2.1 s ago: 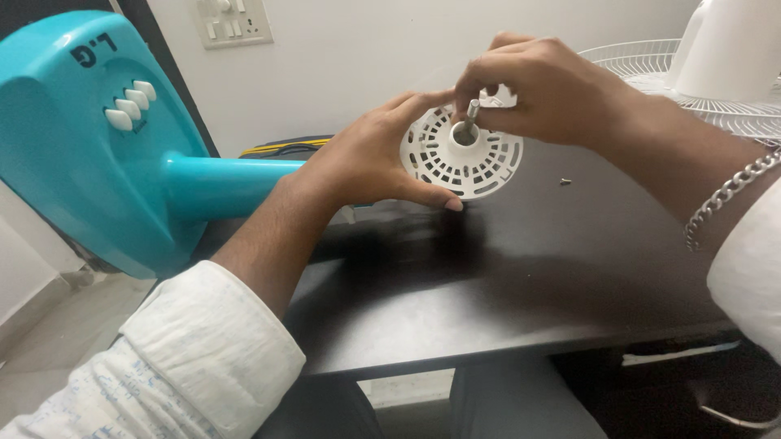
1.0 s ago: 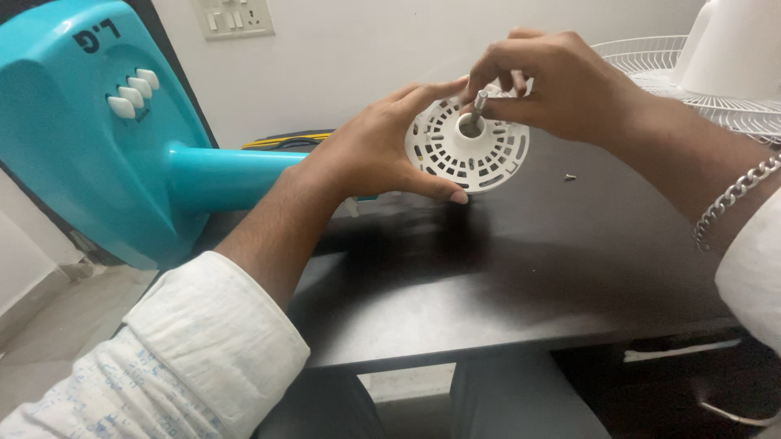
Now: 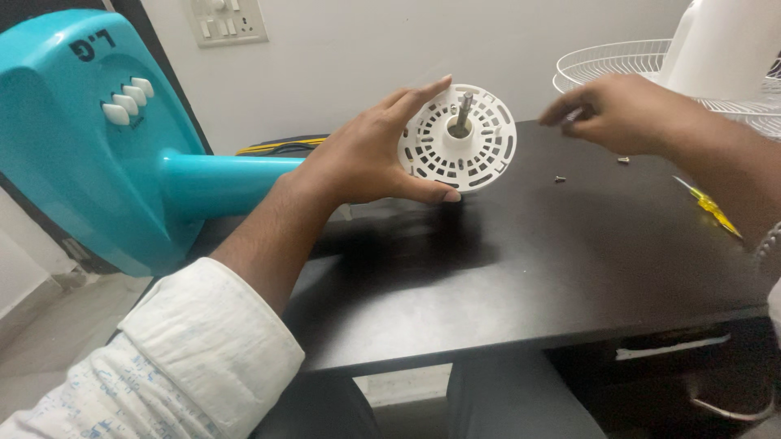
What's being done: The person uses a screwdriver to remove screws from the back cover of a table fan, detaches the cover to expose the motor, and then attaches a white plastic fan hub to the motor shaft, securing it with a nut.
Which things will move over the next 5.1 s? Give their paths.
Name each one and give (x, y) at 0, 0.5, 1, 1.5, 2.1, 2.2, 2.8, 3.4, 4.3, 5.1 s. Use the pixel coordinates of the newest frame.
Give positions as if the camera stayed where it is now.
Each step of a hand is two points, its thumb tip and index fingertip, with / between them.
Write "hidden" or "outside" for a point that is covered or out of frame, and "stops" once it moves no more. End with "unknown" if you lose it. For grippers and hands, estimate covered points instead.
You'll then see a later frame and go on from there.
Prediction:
small metal screw: (560, 179) (560, 179) (556, 181) (541, 166) (508, 135) (492, 142) (460, 168) (453, 172) stops
right hand: (560, 134)/(546, 121) (567, 189)/(551, 178) (566, 179)/(556, 174) (565, 192)/(559, 184) (524, 141)/(525, 131) (506, 152)/(506, 139) (472, 183)/(474, 161) (473, 181)/(479, 164) (474, 182)/(474, 163) (475, 177)/(484, 158)

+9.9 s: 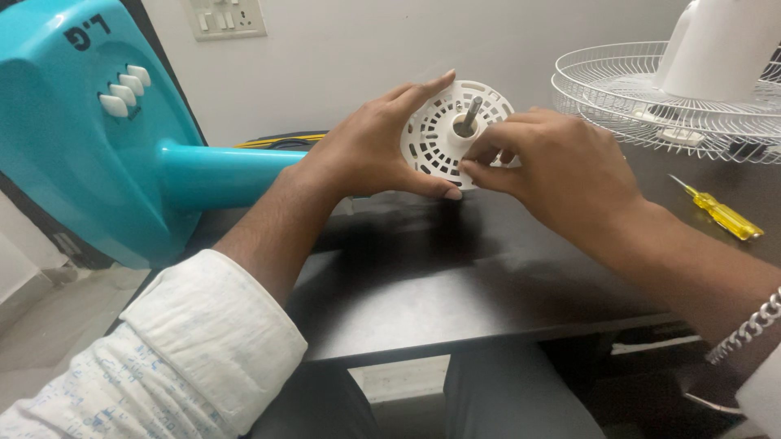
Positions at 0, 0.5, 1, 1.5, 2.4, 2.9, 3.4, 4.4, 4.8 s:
right hand: (467, 172)/(477, 158) (471, 171)/(474, 155) (464, 170)/(483, 161) (465, 172)/(481, 158) (465, 175)/(471, 160) (530, 120)/(537, 95) (451, 194)/(446, 153) (458, 188)/(466, 145) (458, 189)/(467, 151)

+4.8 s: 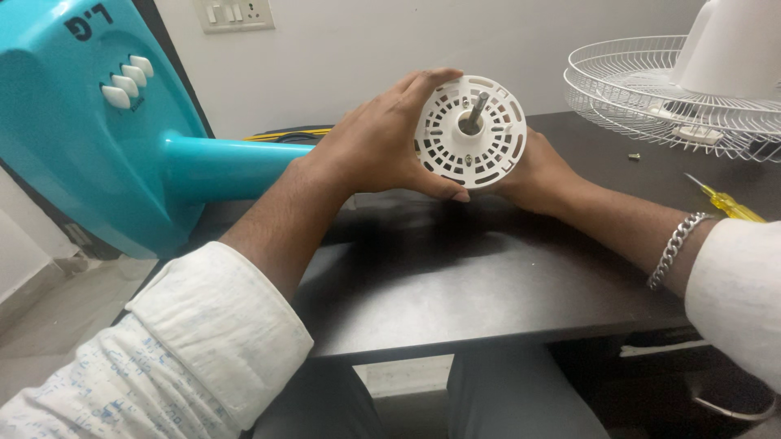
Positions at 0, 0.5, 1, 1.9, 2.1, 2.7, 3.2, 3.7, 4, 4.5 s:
small metal screw: (633, 157) (633, 157) (633, 157) (633, 157) (630, 156) (625, 155) (586, 163) (543, 173) (543, 173) (517, 198)
right hand: (463, 184)/(473, 146) (467, 179)/(475, 143) (464, 183)/(474, 143) (469, 198)/(480, 115) (544, 163)/(546, 123) (636, 156)/(620, 145) (559, 176)/(539, 168) (561, 172)/(564, 159) (536, 177)/(539, 165) (527, 201)/(521, 187)

